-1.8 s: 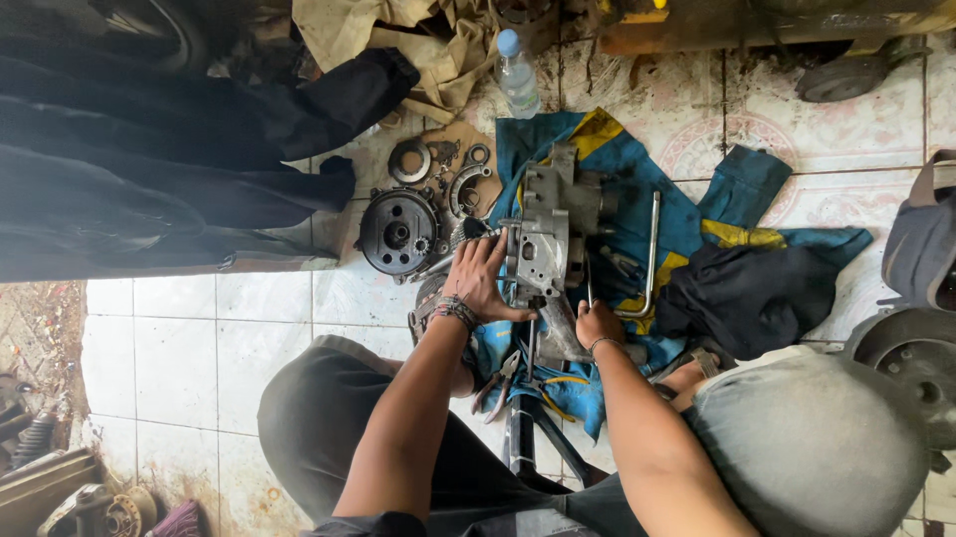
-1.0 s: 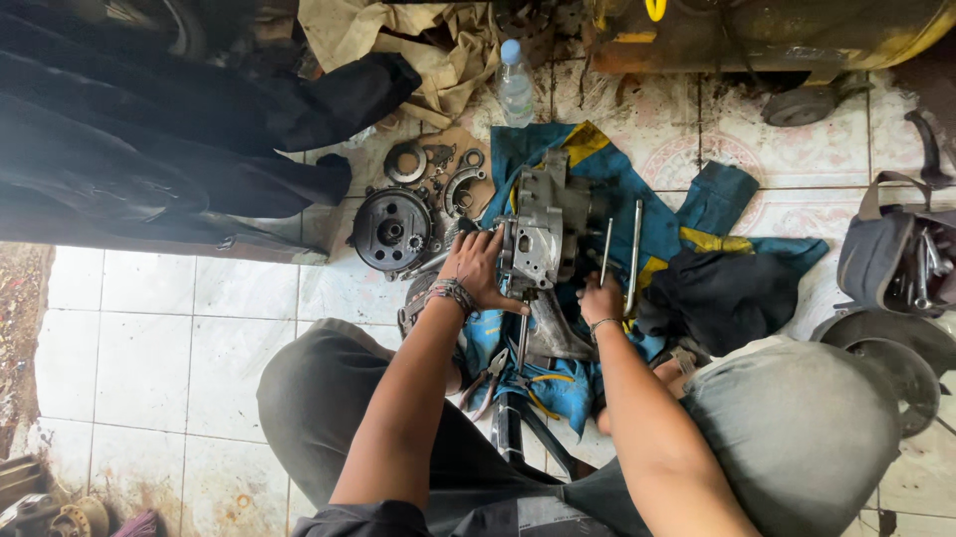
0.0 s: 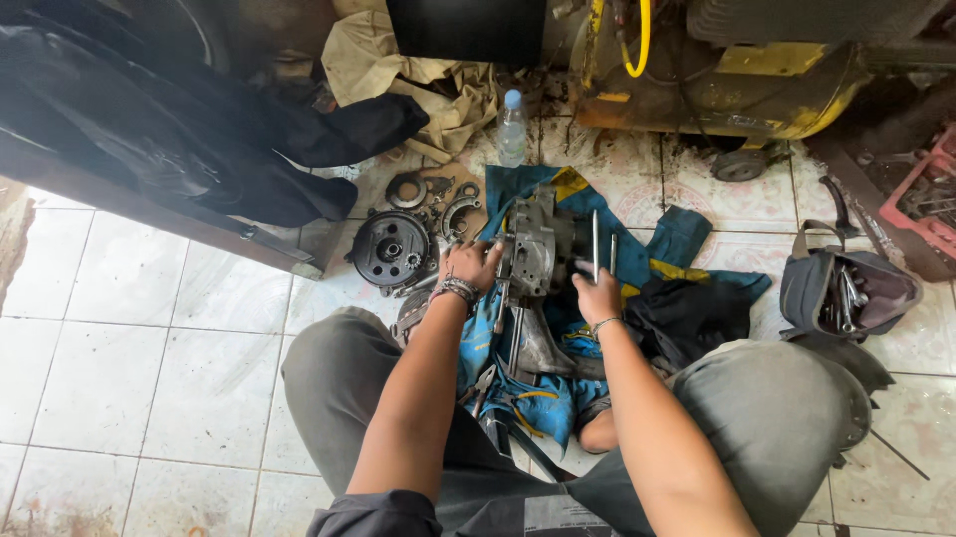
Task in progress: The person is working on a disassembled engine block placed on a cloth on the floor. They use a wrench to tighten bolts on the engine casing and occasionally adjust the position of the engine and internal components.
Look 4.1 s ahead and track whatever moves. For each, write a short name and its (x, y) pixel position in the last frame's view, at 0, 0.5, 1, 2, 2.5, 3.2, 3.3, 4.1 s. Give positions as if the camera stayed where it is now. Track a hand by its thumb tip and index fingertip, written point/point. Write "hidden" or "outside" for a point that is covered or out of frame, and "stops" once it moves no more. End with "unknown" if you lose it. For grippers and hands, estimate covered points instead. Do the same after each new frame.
thin steel rod: (595, 249) (579, 262) (619, 229) (598, 180) (581, 202) (552, 211) stops
left hand: (502, 242)/(490, 248) (506, 248)/(488, 264) (537, 264)/(502, 255) stops
right hand: (574, 279)/(577, 266) (568, 288)/(567, 277) (608, 253)/(592, 253) (579, 195)/(578, 186) (567, 216)/(568, 211) (544, 240)/(553, 240) (548, 237)/(553, 241) (607, 308)/(616, 313)

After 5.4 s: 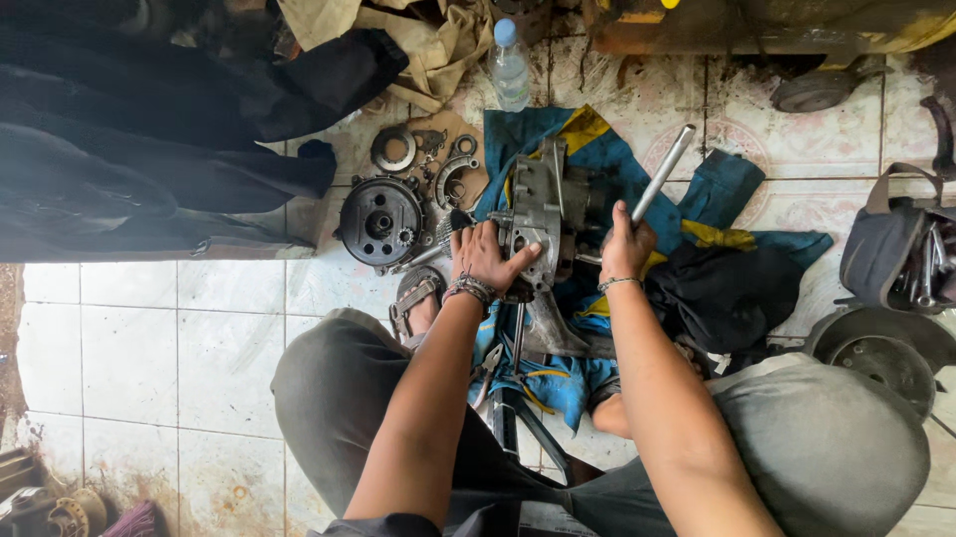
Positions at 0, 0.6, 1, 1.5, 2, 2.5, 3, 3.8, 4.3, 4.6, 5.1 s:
L-shaped socket wrench: (645, 201) (640, 217) (647, 268) (648, 239) (623, 186) (629, 177) (634, 177) (625, 159) (607, 144) (599, 142) (595, 142)
right hand: (621, 202)/(614, 230) (613, 209)/(612, 237) (625, 240)/(627, 251) (616, 226)/(605, 237) (604, 199)/(596, 221) (630, 197)/(605, 229) (626, 198)/(595, 226) (666, 98)/(632, 139) (633, 90)/(608, 133) (625, 88)/(604, 129) (621, 90)/(617, 131)

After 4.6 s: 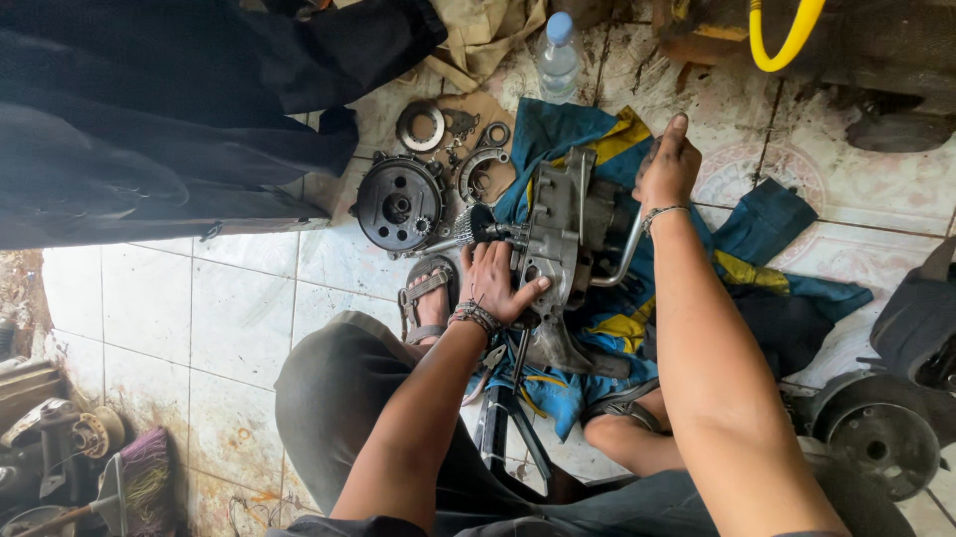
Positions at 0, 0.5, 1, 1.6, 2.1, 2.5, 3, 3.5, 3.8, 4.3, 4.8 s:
L-shaped socket wrench: (638, 222) (638, 220) (634, 223) (628, 222) (629, 221) (628, 223) (627, 224) (631, 225) (643, 221) (644, 232) (640, 273)
right hand: (683, 115)/(650, 157) (678, 113)/(664, 158) (670, 116)/(655, 156) (658, 115)/(646, 156) (654, 120)/(643, 158) (653, 124)/(643, 161) (651, 126)/(639, 160) (650, 124)/(631, 158) (676, 120)/(650, 155) (678, 141)/(661, 173) (686, 209)/(667, 237)

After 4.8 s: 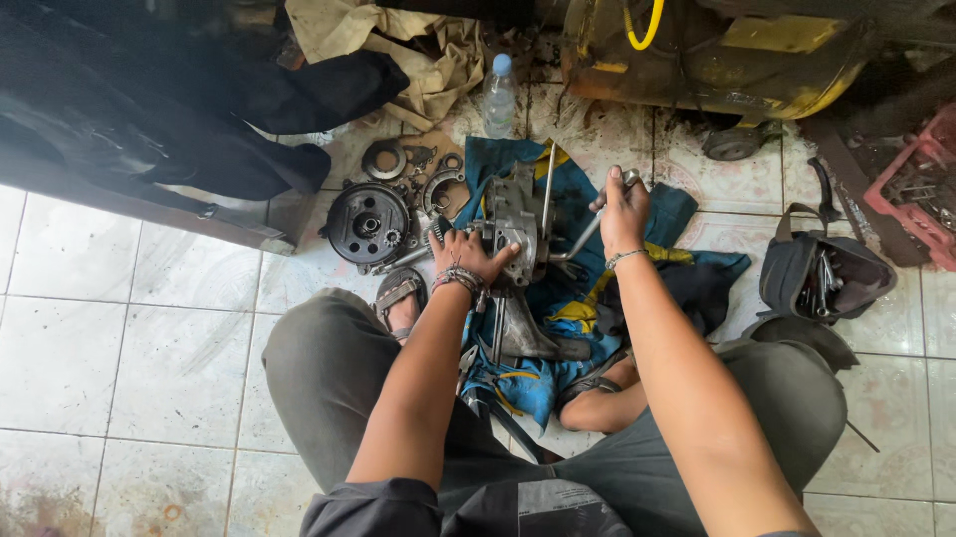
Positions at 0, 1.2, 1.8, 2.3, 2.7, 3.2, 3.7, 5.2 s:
thin steel rod: (548, 186) hidden (527, 301) (529, 304) (538, 303) (534, 304) (535, 306) (536, 295)
L-shaped socket wrench: (593, 225) (573, 313) (568, 310) (557, 303) stops
left hand: (518, 246)/(477, 240) (572, 299)/(539, 306) (528, 316)/(524, 327) (529, 335)/(519, 340) (546, 341)/(536, 339) (537, 341)/(527, 339) (539, 343)/(528, 342) (513, 333)/(505, 345)
right hand: (617, 168)/(607, 193) (552, 324)/(559, 321) (547, 317)/(564, 313) (557, 271)/(553, 279) (563, 272)/(560, 285) (558, 270)/(549, 286) (560, 273)/(554, 285) (556, 260)/(555, 270)

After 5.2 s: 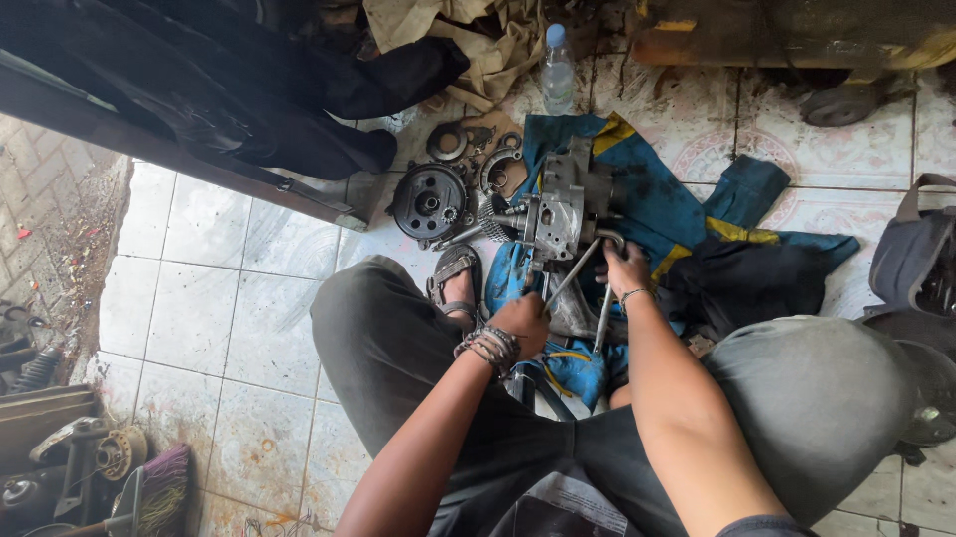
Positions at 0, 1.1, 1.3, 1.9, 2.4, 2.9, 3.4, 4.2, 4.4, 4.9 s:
thin steel rod: (572, 274) (555, 167) (509, 165) (470, 180) (457, 189) (457, 192) (461, 192) (576, 230) (589, 272) (579, 276)
L-shaped socket wrench: (609, 291) (621, 319) (618, 308) (614, 311) (626, 303) (625, 301) (626, 299) (665, 277) (667, 296) (640, 307)
left hand: (547, 312)/(539, 323) (562, 237)/(530, 222) (528, 217)/(508, 221) (500, 219)/(492, 227) (494, 222)/(486, 229) (494, 222)/(485, 231) (494, 222)/(486, 229) (555, 271)/(559, 273) (573, 307)/(571, 303) (565, 307)/(562, 301)
right hand: (607, 241)/(607, 253) (615, 231)/(625, 245) (616, 222)/(624, 240) (576, 237)/(593, 232) (596, 232)/(598, 246) (595, 235)/(600, 247) (591, 233)/(601, 246) (695, 195)/(698, 201) (698, 216)/(695, 229) (671, 231)/(654, 239)

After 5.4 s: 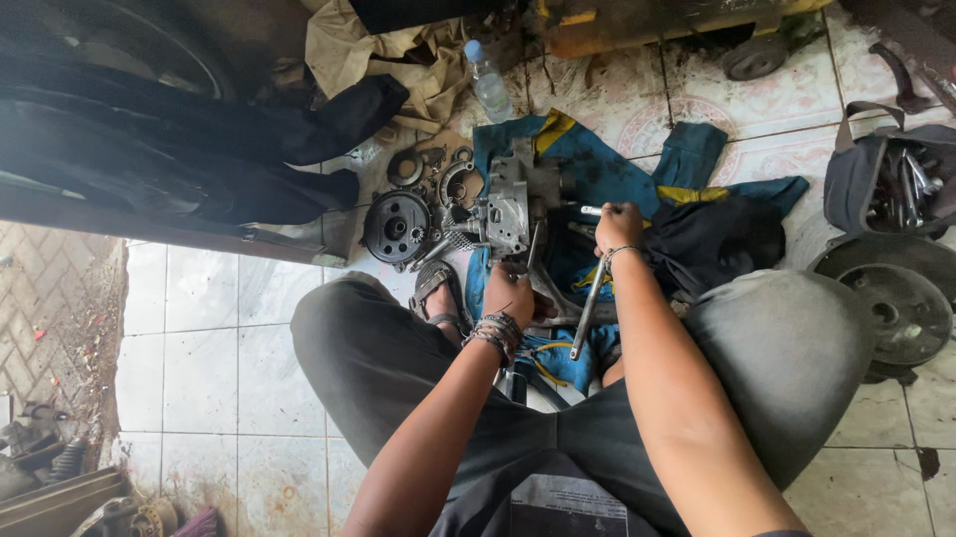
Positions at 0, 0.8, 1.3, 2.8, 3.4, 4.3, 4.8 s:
thin steel rod: (533, 249) (535, 240) (539, 245) (536, 251) (537, 271) (540, 278) (542, 280)
L-shaped socket wrench: (599, 279) (579, 284) (583, 281) (593, 287) (600, 285) (583, 284) (588, 285)
left hand: (523, 280)/(527, 272) (542, 246)/(541, 249) (543, 250)/(538, 249) (537, 268)/(536, 263) (541, 294)/(538, 291) (542, 301)/(537, 303) (550, 301)/(542, 304)
right hand: (605, 205)/(596, 217) (575, 217)/(569, 223) (564, 219)/(559, 230) (562, 222)/(562, 227) (582, 216)/(581, 225) (568, 217)/(564, 219) (563, 218)/(560, 227)

